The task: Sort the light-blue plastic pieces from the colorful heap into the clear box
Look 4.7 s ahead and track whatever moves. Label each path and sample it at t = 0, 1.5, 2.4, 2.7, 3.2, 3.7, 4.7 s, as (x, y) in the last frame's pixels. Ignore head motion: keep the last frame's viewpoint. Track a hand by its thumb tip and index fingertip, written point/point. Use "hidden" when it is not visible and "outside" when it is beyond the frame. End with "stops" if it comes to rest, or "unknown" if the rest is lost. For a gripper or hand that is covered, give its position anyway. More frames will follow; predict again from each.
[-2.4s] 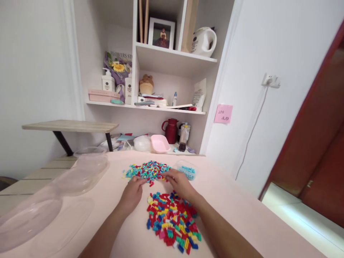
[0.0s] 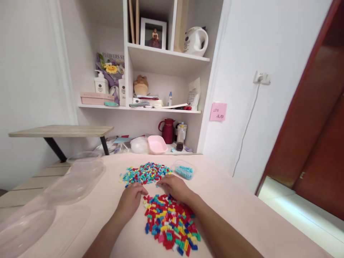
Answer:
small light-blue plastic piece: (157, 184) (175, 163) hidden hidden hidden hidden hidden
small light-blue plastic piece: hidden hidden hidden (153, 186) (153, 186) (154, 187) (186, 162)
left hand: (138, 192)/(148, 196) (134, 188)/(141, 187) (138, 190)/(146, 187) (138, 192)/(149, 188) (138, 192)/(149, 189) (138, 191)/(148, 191) (138, 188)/(145, 188)
right hand: (164, 186)/(157, 185) (180, 167)/(174, 164) (157, 183)/(154, 184) (159, 184)/(154, 184) (160, 189)/(155, 186) (157, 191)/(156, 188) (187, 164)/(183, 163)

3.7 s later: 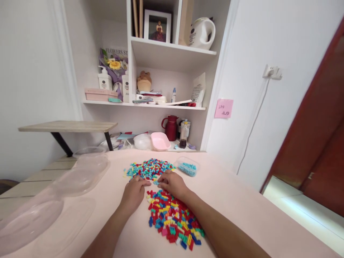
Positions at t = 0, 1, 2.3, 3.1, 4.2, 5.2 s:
small light-blue plastic piece: (157, 183) (189, 158) hidden hidden hidden hidden
left hand: (141, 186)/(150, 186) (141, 183)/(148, 183) (142, 183)/(147, 182) (136, 182)/(142, 178) (125, 179)/(130, 176) (130, 179)/(137, 176)
right hand: (160, 186)/(159, 183) (190, 161)/(186, 159) (172, 172)/(167, 170) (168, 176)/(160, 174) (168, 178)/(161, 177) (174, 171)/(168, 167)

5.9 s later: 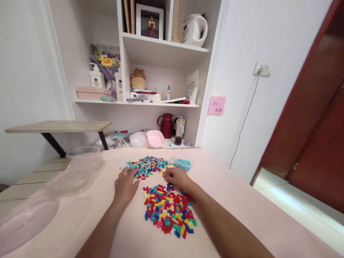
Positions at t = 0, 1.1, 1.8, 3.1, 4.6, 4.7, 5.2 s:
small light-blue plastic piece: hidden hidden (157, 176) (187, 154) hidden hidden hidden
left hand: (136, 180)/(138, 170) (137, 185)/(152, 178) (135, 188)/(154, 180) (131, 176)/(138, 175) (133, 180)/(142, 178) (133, 180)/(142, 179) (131, 178)/(138, 176)
right hand: (167, 179)/(164, 178) (164, 174)/(158, 172) (163, 179)/(157, 176) (189, 156)/(187, 155) (162, 182)/(157, 179) (163, 183)/(158, 179) (163, 181)/(159, 181)

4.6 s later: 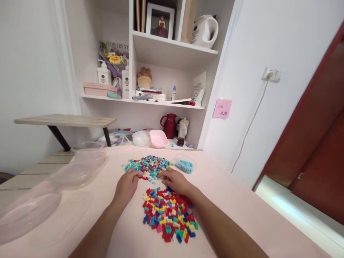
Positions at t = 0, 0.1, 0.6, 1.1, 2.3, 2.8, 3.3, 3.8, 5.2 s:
small light-blue plastic piece: hidden hidden (161, 178) (190, 155) hidden hidden hidden hidden hidden
small light-blue plastic piece: hidden hidden hidden hidden (158, 176) (173, 162) (186, 152) hidden hidden
left hand: (135, 177)/(143, 177) (135, 178)/(143, 177) (133, 175)/(140, 174) (128, 174)/(134, 173) (129, 175)/(135, 173) (126, 174)/(133, 172) (142, 169)/(139, 164) (129, 179)/(136, 178) (142, 189)/(151, 194)
right hand: (164, 182)/(158, 178) (164, 183)/(160, 179) (164, 181)/(161, 180) (191, 157)/(188, 155) (162, 180)/(158, 178) (174, 163)/(172, 164) (188, 157)/(184, 153) (159, 167)/(155, 168) (156, 181)/(155, 183)

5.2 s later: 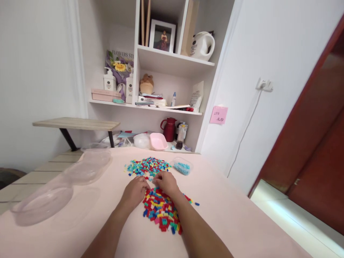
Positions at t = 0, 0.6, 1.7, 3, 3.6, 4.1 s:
small light-blue plastic piece: (154, 181) (187, 159) hidden hidden hidden hidden
left hand: (143, 188)/(151, 192) (140, 185)/(147, 186) (154, 190)/(157, 192) (150, 175)/(150, 167) (136, 177)/(135, 167) (138, 185)/(136, 174)
right hand: (156, 181)/(155, 183) (191, 159)/(187, 158) (169, 186)/(161, 183) (162, 175)/(156, 168) (176, 184)/(168, 172) (179, 185)/(175, 177)

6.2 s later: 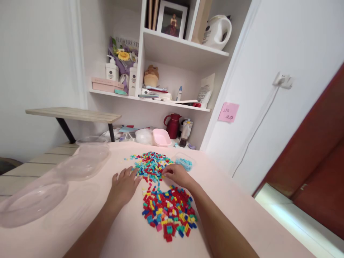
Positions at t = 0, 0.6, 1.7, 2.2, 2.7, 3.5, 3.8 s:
heap of larger multicolored bricks: (169, 211) (162, 204) (169, 205) stops
small light-blue plastic piece: hidden hidden hidden hidden hidden (167, 170) (188, 155)
right hand: (165, 173)/(163, 175) (167, 219)/(163, 216) (166, 178)/(162, 177) (168, 171)/(168, 175) (166, 173)/(163, 174) (168, 169)/(168, 171) (190, 156)/(187, 156)

